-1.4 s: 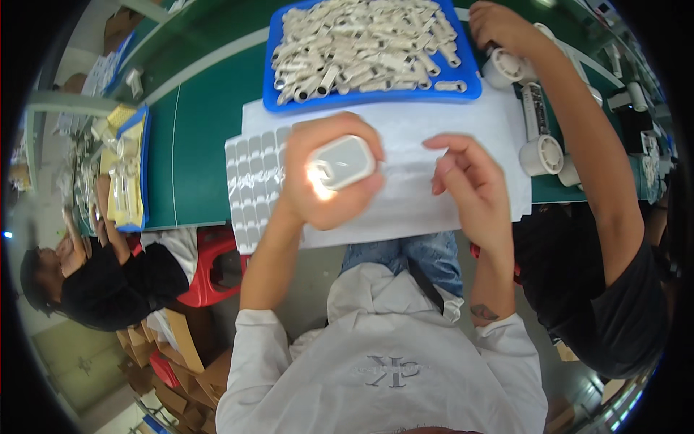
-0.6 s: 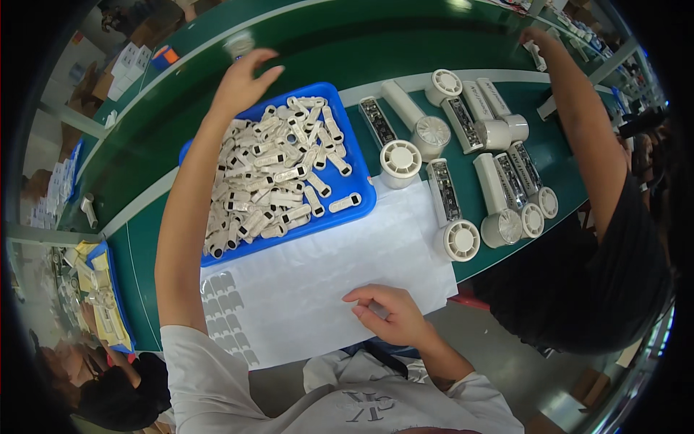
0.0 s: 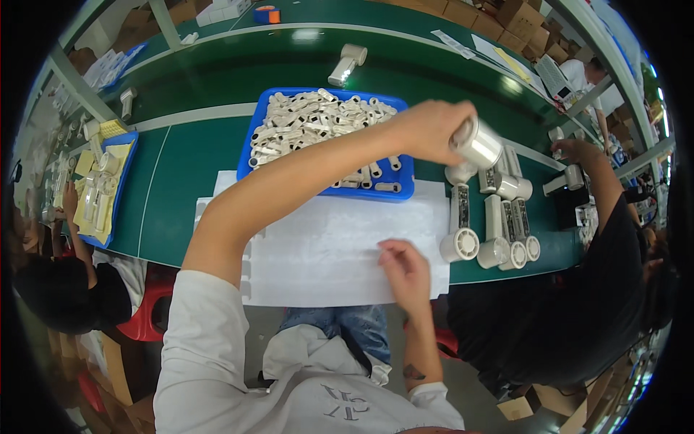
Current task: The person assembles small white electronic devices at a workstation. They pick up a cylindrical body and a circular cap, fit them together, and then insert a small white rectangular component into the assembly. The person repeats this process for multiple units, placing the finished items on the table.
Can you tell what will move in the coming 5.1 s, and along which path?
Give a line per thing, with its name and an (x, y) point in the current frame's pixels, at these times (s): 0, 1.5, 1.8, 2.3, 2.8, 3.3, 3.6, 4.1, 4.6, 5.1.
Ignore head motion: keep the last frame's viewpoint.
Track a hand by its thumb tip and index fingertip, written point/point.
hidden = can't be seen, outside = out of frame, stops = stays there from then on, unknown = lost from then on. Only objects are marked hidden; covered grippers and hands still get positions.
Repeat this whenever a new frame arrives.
white handheld fan: (475, 143) (359, 237) (369, 238) (369, 237) (368, 236) (358, 231) (364, 251) (356, 251) (254, 225) (189, 243)
small white cover plate with dark window: (387, 187) (390, 216) (399, 228) (386, 237) (374, 234) (364, 230) (361, 254) (357, 258) hidden hidden
left hand: (455, 158)/(470, 122) (336, 242)/(351, 201) (351, 242)/(362, 199) (364, 245)/(360, 215) (354, 245)/(363, 224) (347, 242)/(361, 222) (344, 255)/(358, 240) (348, 253)/(352, 235) (268, 214)/(255, 184) (161, 229)/(185, 213)
right hand: (383, 254)/(380, 244) (399, 218)/(391, 206) (407, 238)/(405, 220) (396, 246)/(392, 230) (386, 246)/(380, 232) (379, 239)/(372, 230) (372, 258)/(370, 228) (360, 262)/(362, 234) (341, 247)/(347, 223) (264, 226)/(267, 220)

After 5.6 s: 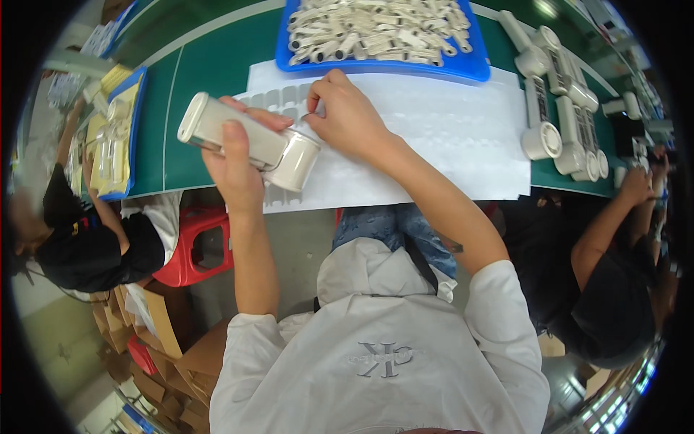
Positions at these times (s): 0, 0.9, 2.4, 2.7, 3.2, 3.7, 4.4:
white handheld fan: (252, 141) (433, 147) hidden (429, 148) outside outside outside
gray sticker: (314, 112) (458, 152) (447, 147) (438, 149) outside outside hidden
left hand: (222, 121)/(243, 104) (456, 161)/(447, 137) unknown
right hand: (311, 111)/(316, 106) (459, 161)/(488, 95) (446, 159)/(481, 89) (450, 153)/(469, 104) (464, 143)/(465, 126) (453, 153)/(454, 145) (461, 145)/(459, 137)

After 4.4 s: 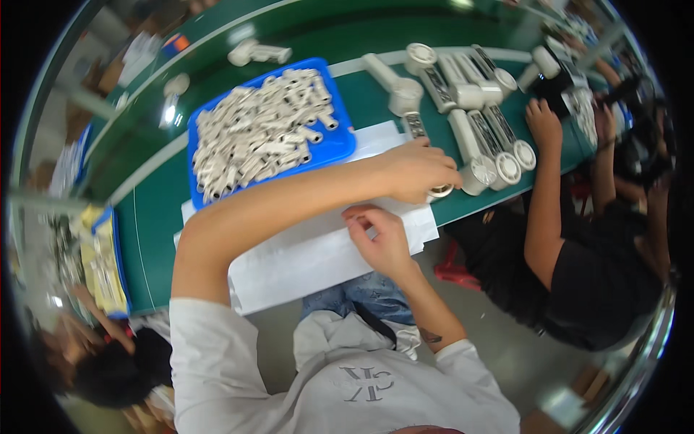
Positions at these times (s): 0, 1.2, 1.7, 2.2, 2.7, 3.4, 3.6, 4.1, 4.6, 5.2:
white handheld fan: (425, 154) (295, 228) (312, 220) (316, 227) (325, 219) (305, 219) (299, 217) (328, 242) (330, 233) (166, 244)
small white cover plate with dark window: hidden (306, 140) (368, 163) (370, 180) (333, 213) (312, 216) (307, 213) (331, 247) (332, 238) hidden
left hand: (424, 195)/(457, 182) (296, 262)/(266, 216) (293, 258)/(285, 219) (311, 247)/(296, 217) (320, 231)/(317, 206) (304, 228)/(306, 205) (296, 226)/(302, 202) (318, 253)/(317, 229) (328, 245)/(319, 225) (183, 250)/(163, 233)
right hand: (351, 221)/(347, 214) (316, 150)/(312, 134) (366, 172)/(363, 148) (364, 196)/(363, 173) (348, 217)/(334, 206) (326, 219)/(323, 212) (319, 223)/(316, 215) (339, 254)/(325, 218) (338, 246)/(331, 215) (281, 247)/(273, 226)

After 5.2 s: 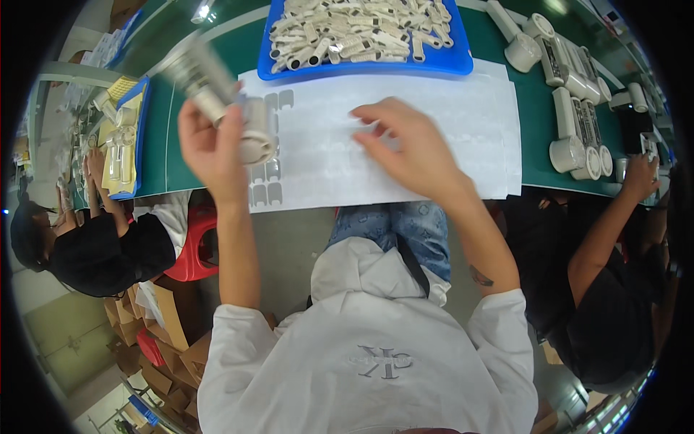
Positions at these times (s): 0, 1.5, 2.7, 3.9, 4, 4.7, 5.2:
white handheld fan: (215, 98) (225, 227) (261, 138) (450, 140) stops
gray sticker: (286, 98) hidden (473, 116) (461, 149) (462, 150) (459, 145) (456, 142)
left hand: (235, 109)/(214, 87) (195, 206)/(211, 184) (281, 134)/(265, 108) (465, 162)/(466, 135) (466, 163)/(467, 135) (468, 165)/(467, 134) (472, 164)/(468, 133)
right hand: (362, 140)/(359, 115) (293, 105)/(291, 95) (483, 117)/(494, 68) (465, 159)/(486, 100) (466, 159)/(486, 101) (465, 154)/(483, 99) (459, 150)/(476, 105)

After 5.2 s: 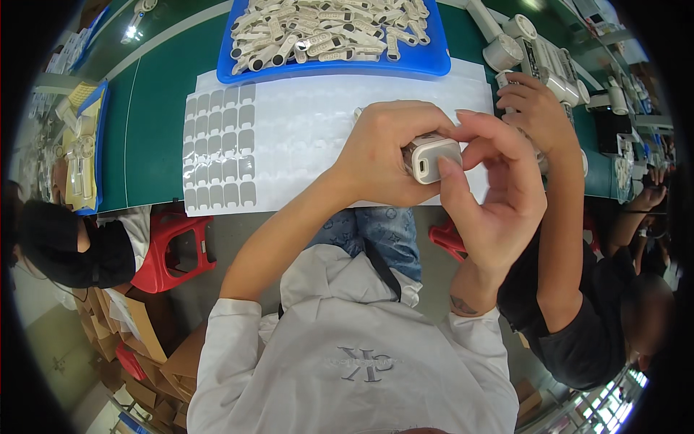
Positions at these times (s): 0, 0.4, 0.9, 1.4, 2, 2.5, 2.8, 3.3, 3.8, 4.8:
white handheld fan: (434, 158) (441, 141) (460, 23) outside outside stops
white handheld fan: (496, 40) (496, 40) (496, 40) (496, 40) (505, 35) (376, 4) (348, 108) (374, 121) (379, 112) (377, 133)
small white cover plate with dark window: hidden hidden hidden hidden hidden hidden (401, 29) (399, 45) (383, 110) (364, 123)
gray sticker: (440, 161) (406, 145) hidden hidden hidden hidden hidden hidden hidden hidden
left hand: (450, 175)/(448, 144) (415, 151)/(418, 132) (382, 196)/(421, 113) (185, 78)/(176, 72) (187, 67)/(181, 65) (317, 99)/(308, 33) (309, 125)/(320, 90) (334, 129)/(355, 97) (359, 125)/(362, 96) (342, 134)/(352, 115)
right hand: (440, 165)/(464, 119) (440, 134)/(419, 153) (427, 61)/(369, 62) outside (482, 29)/(497, 25) (379, 42)/outside (411, 40)/(405, 30) (406, 62)/(402, 37) (391, 122)/(385, 104) (372, 139)/(380, 109)

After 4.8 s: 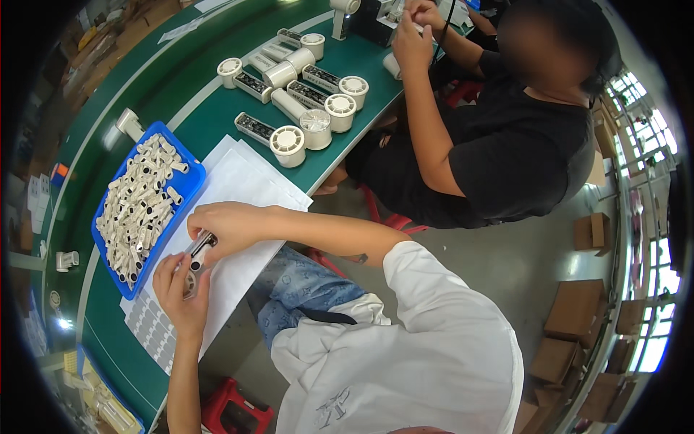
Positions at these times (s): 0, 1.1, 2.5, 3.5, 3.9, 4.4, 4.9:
white handheld fan: (196, 264) (169, 280) (178, 266) (149, 301) (142, 300) (144, 302) (144, 311)
small white cover plate with dark window: (200, 258) (221, 259) (195, 259) (200, 231) (198, 235) (191, 239) (189, 238)
left hand: (200, 274)/(189, 262) (223, 265)/(199, 253) (195, 275)/(180, 256) (201, 256)/(183, 239) (200, 257)/(185, 239) stops
right hand: (212, 261)/(200, 241) (231, 261)/(204, 239) (206, 270)/(209, 247) (207, 240)/(203, 225) (209, 235)/(197, 231) (203, 233)/(196, 232) (203, 237)/(195, 231)

